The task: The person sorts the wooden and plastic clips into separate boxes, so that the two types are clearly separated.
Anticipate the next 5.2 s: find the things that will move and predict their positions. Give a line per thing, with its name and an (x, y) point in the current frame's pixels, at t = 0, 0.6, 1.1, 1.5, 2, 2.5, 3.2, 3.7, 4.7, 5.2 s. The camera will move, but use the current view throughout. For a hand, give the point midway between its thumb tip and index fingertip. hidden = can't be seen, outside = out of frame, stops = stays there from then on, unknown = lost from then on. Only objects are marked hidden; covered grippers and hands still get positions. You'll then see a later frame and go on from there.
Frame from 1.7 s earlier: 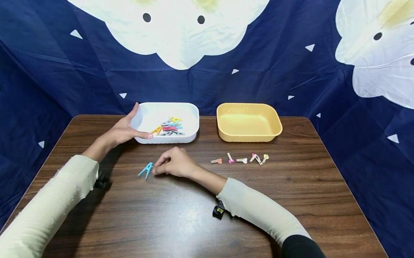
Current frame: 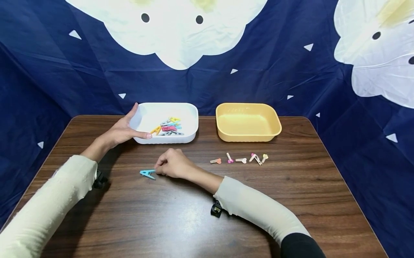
light blue plastic clothespin: (148, 173) (156, 170) (162, 155) (165, 139) (162, 126) (163, 120) (159, 118) (155, 122) stops
right hand: (149, 172) (158, 167) (165, 154) (167, 139) (165, 127) (164, 121) (158, 117) (160, 118) (181, 120) (201, 117)

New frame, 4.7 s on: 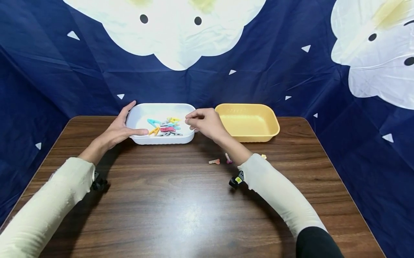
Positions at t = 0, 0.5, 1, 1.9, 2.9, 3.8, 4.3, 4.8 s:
left hand: (134, 116) (126, 111) (112, 116) (117, 126) (167, 143) (198, 162) (205, 164) (206, 166)
right hand: (179, 120) (200, 118) (223, 116) (255, 115) (268, 117) (262, 118) stops

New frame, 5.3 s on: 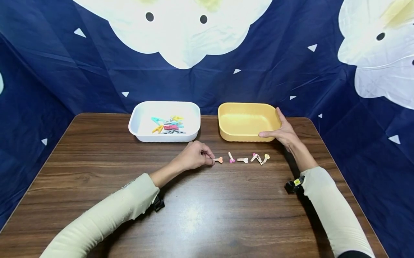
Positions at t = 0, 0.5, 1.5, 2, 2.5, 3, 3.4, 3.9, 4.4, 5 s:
wooden clip with orange heart: (218, 159) (218, 154) (228, 136) (236, 131) (248, 126) (253, 116) (255, 113) (251, 130) stops
left hand: (209, 163) (209, 157) (221, 138) (229, 133) (242, 128) (246, 118) (250, 115) (251, 114) (252, 116) (256, 118)

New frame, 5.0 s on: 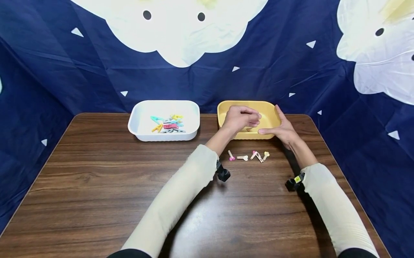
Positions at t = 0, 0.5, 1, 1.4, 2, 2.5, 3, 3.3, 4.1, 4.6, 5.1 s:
wooden clip with pink heart: (231, 156) (231, 156) (231, 156) (231, 156) (231, 156) (231, 156) (231, 156) (231, 156) (232, 154) (234, 150) (239, 142)
left hand: (255, 116) (258, 120) (259, 127) (256, 131) (250, 140) (236, 147) (225, 153) (225, 154) (224, 155) (226, 151) (231, 143)

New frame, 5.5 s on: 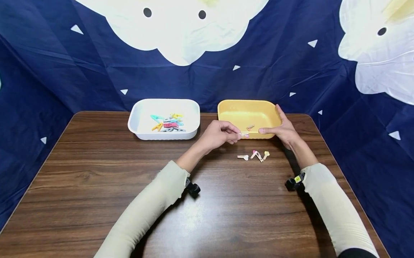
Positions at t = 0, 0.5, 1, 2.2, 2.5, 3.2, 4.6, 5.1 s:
wooden clip with pink heart: (244, 135) (251, 126) (255, 119) (247, 119) stops
left hand: (235, 136) (243, 126) (246, 120) (247, 106) (249, 109) (254, 119) (251, 146) (240, 155)

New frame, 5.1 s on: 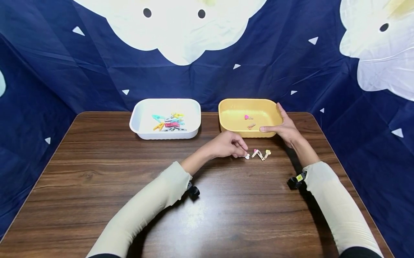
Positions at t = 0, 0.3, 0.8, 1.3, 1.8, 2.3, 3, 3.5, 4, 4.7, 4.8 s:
wooden clip with white heart: (246, 156) (246, 156) (244, 156) (245, 156) (246, 152) (250, 147) (255, 131) (254, 120) (255, 115) (254, 111) (254, 111)
left hand: (241, 154) (236, 157) (236, 159) (236, 158) (237, 155) (241, 150) (245, 134) (245, 124) (247, 118) (247, 114) (246, 112)

